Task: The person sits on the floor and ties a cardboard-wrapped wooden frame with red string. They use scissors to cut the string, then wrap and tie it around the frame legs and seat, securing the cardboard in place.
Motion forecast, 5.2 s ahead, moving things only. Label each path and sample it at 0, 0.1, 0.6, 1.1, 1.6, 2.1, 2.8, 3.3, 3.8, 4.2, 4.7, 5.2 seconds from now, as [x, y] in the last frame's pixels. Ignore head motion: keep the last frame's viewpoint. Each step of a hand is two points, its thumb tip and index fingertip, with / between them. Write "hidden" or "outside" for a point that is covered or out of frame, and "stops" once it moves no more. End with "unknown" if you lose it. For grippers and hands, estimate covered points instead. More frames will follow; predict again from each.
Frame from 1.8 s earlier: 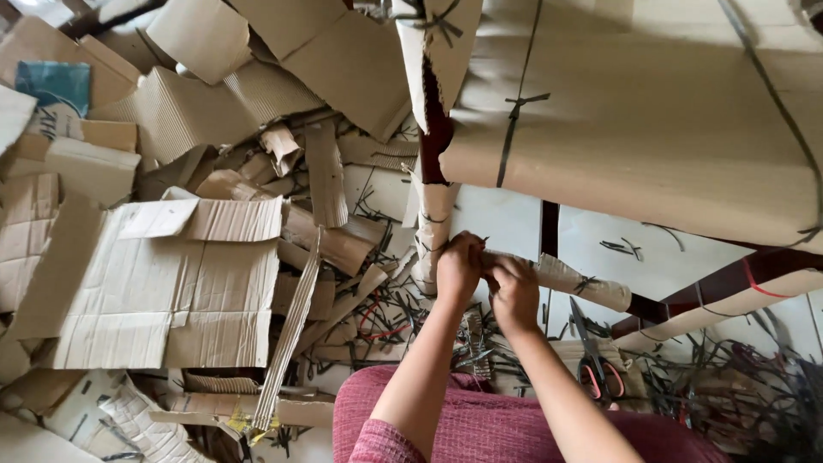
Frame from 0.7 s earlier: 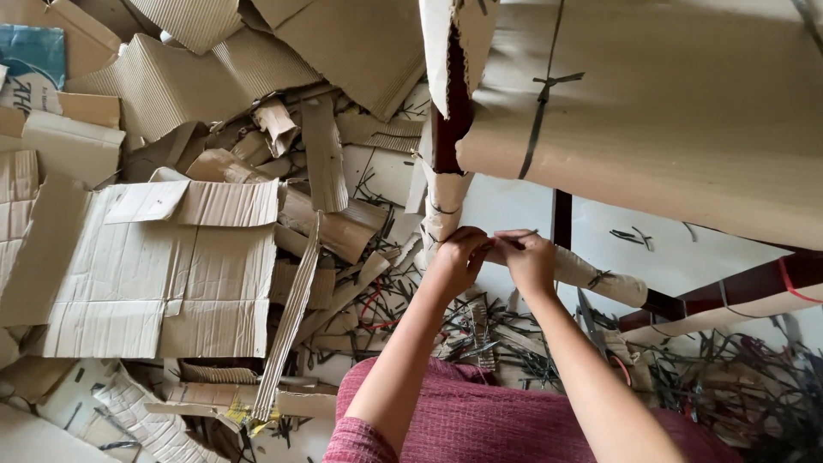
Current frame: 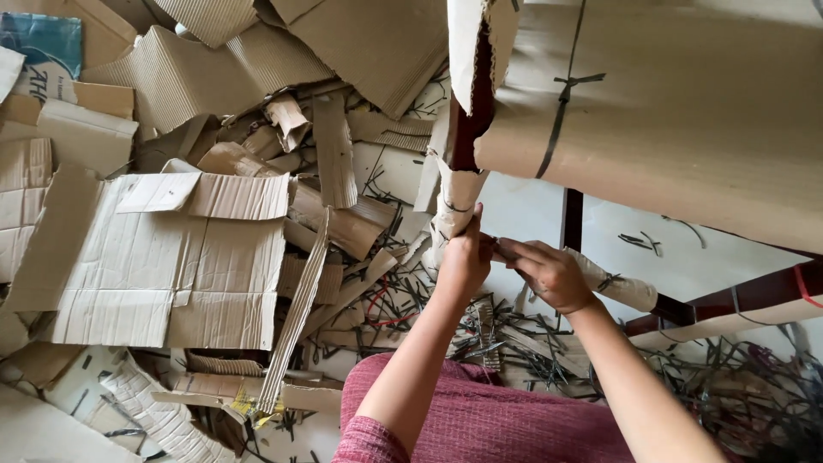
scissors with black and red handles: [619, 353] [619, 353] [619, 353] [619, 353] [619, 353] [619, 353] [619, 353] [619, 353] [619, 353] [638, 352] [655, 409] [575, 378]
left hand: [488, 250]/[481, 208] [491, 250]/[480, 206] [495, 250]/[484, 213] [492, 252]/[483, 220] [488, 253]/[477, 245] [486, 255]/[489, 246] [482, 254]/[482, 253] [482, 271]/[482, 270] [482, 338]/[480, 317] [482, 350]/[485, 333] [486, 335]/[487, 320] [478, 269]/[475, 265]
right hand: [509, 257]/[510, 262] [505, 265]/[511, 269] [504, 239]/[503, 234] [503, 236]/[498, 232] [503, 248]/[496, 248] [497, 252]/[496, 251] [501, 239]/[498, 231] [499, 228]/[492, 220] [579, 342]/[573, 340] [601, 375]/[612, 373] [580, 391]/[585, 385] [535, 355]/[553, 371]

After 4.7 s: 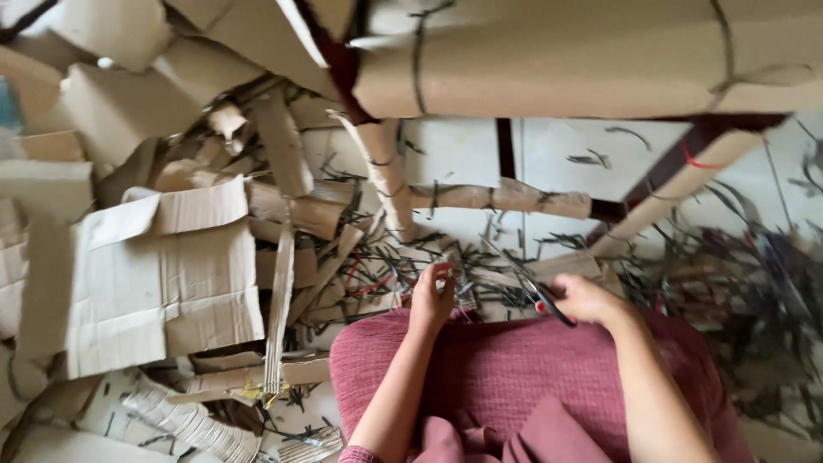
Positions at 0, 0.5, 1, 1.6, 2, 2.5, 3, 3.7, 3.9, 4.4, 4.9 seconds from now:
scissors with black and red handles: [531, 284] [482, 269] [466, 255] [519, 280] [481, 274] [473, 259] [476, 269] [455, 250] [461, 259] [530, 287] [537, 282]
left hand: [451, 280]/[449, 266] [426, 220]/[424, 218] [423, 226]/[423, 221] [445, 200]/[433, 176] [423, 204]/[421, 186] [425, 207]/[417, 185] [428, 200]/[429, 198] [420, 208]/[422, 208] [415, 219]/[417, 214] [413, 303]/[406, 287] [429, 293]/[433, 286]
right hand: [540, 307]/[549, 302] [493, 284]/[512, 295] [479, 251]/[477, 281] [523, 303]/[528, 303] [491, 275]/[485, 308] [489, 247]/[483, 296] [497, 258]/[475, 300] [469, 237]/[453, 274] [465, 259]/[472, 291] [544, 309]/[554, 304] [546, 316]/[559, 308]

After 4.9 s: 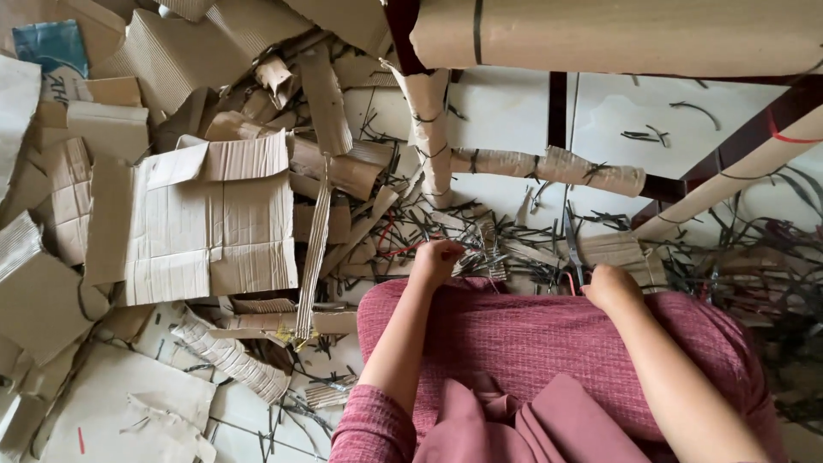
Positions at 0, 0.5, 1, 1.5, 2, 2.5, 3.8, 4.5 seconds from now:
left hand: [459, 256]/[464, 249] [462, 243]/[463, 228] [475, 260]/[472, 232] [490, 271]/[480, 247] [515, 313]/[526, 300] [519, 315]/[523, 305] [431, 242]/[423, 223] [478, 264]/[474, 244]
right hand: [579, 290]/[594, 284] [581, 288]/[578, 294] [495, 289]/[488, 260] [515, 275]/[507, 274] [560, 263]/[572, 241] [569, 260]/[575, 243] [513, 281]/[505, 271] [539, 282]/[539, 290]

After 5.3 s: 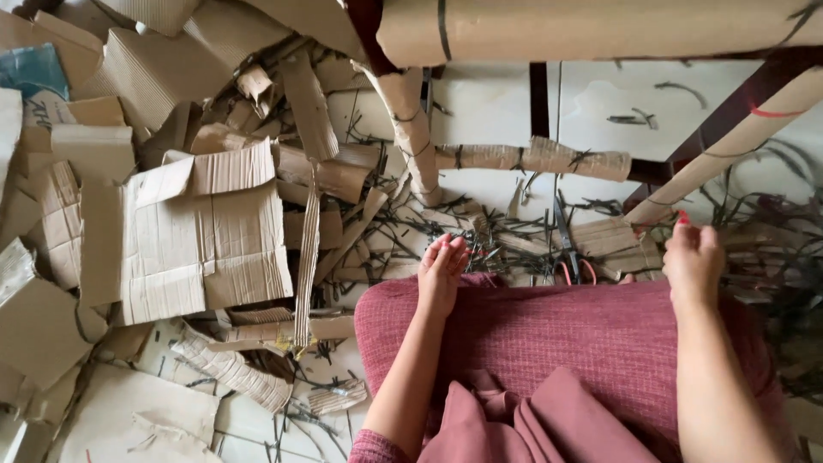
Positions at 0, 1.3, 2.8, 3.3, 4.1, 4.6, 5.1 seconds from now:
cardboard-wrapped wooden chair: [592, 33] [601, 0] outside outside outside outside outside
red string piece: [682, 221] [729, 82] outside outside [582, 73] [643, 76] [766, 52]
left hand: [448, 245]/[448, 237] [403, 104]/[368, 69] [567, 120]/[534, 89] [574, 122]/[560, 104] outside [420, 23]/[403, 9] [430, 97]/[397, 99]
right hand: [684, 224]/[679, 239] [559, 75]/[587, 12] outside outside [553, 58]/[623, 18] [624, 73]/[594, 54] [675, 54]/[658, 30]

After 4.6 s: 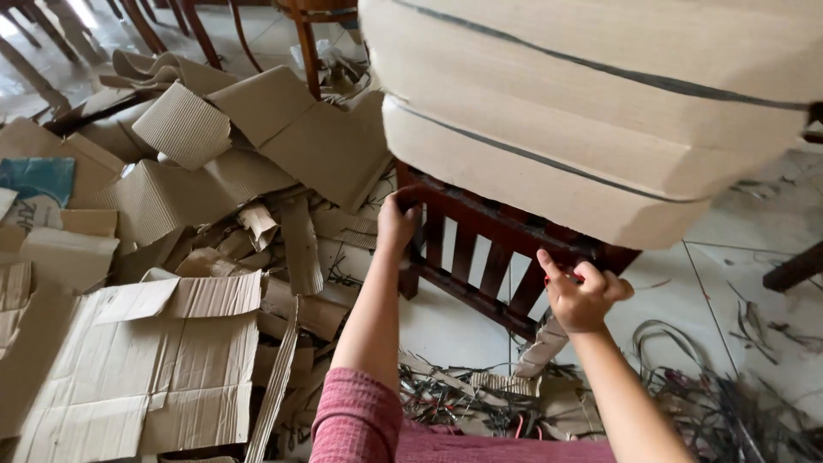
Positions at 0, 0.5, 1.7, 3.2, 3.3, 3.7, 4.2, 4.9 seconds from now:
cardboard-wrapped wooden chair: [553, 199] [547, 196] [535, 186] [538, 183] [554, 192] [534, 201] [520, 203] [328, 200]
red string piece: [575, 277] [645, 266] [616, 263] [544, 355] [545, 356] [550, 359] [532, 330] [507, 447]
left hand: [420, 207]/[407, 195] [425, 262]/[399, 258] [494, 280]/[477, 262] [371, 120]/[373, 134] [372, 116]/[389, 135] [376, 133]/[383, 147] [357, 215]/[348, 212] [366, 389]/[360, 377]
right hand: [562, 272]/[543, 257] [590, 255]/[579, 241] [603, 268]/[605, 270] [523, 337]/[560, 357] unknown

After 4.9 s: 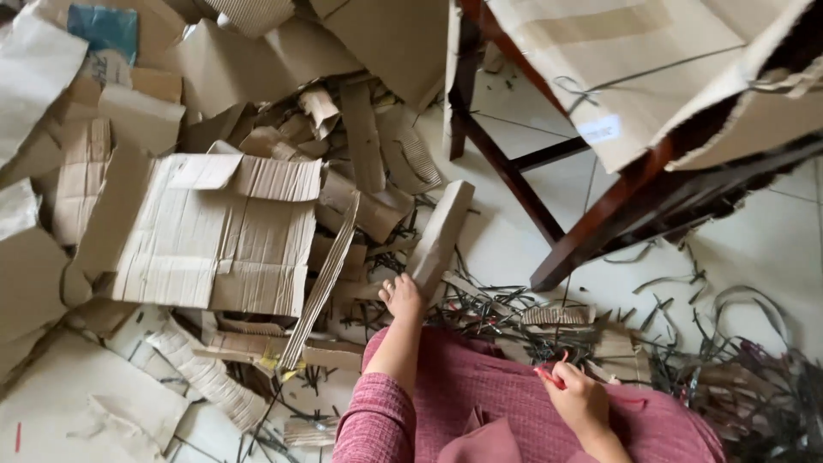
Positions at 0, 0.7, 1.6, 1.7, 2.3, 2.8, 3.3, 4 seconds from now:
red string piece: [550, 377] [407, 251] [465, 236] [468, 263] [662, 294] [610, 253] [643, 258] [608, 338]
corrugated cardboard strip: [363, 135] [363, 135] [408, 190] [419, 205] [566, 256] [558, 271] [582, 275] [588, 243]
left hand: [413, 293]/[408, 282] [383, 335]/[376, 309] [386, 350]/[383, 317] [383, 344]/[380, 313] [379, 341]/[373, 311] [379, 332]/[378, 311] [419, 264]/[433, 244] [584, 285]/[562, 236]
right hand: [541, 369]/[563, 386] [407, 240]/[403, 239] [468, 211]/[462, 192] [483, 225]/[477, 221] [690, 310]/[653, 285] [629, 259]/[613, 268] [648, 271]/[636, 266] [597, 324]/[604, 321]

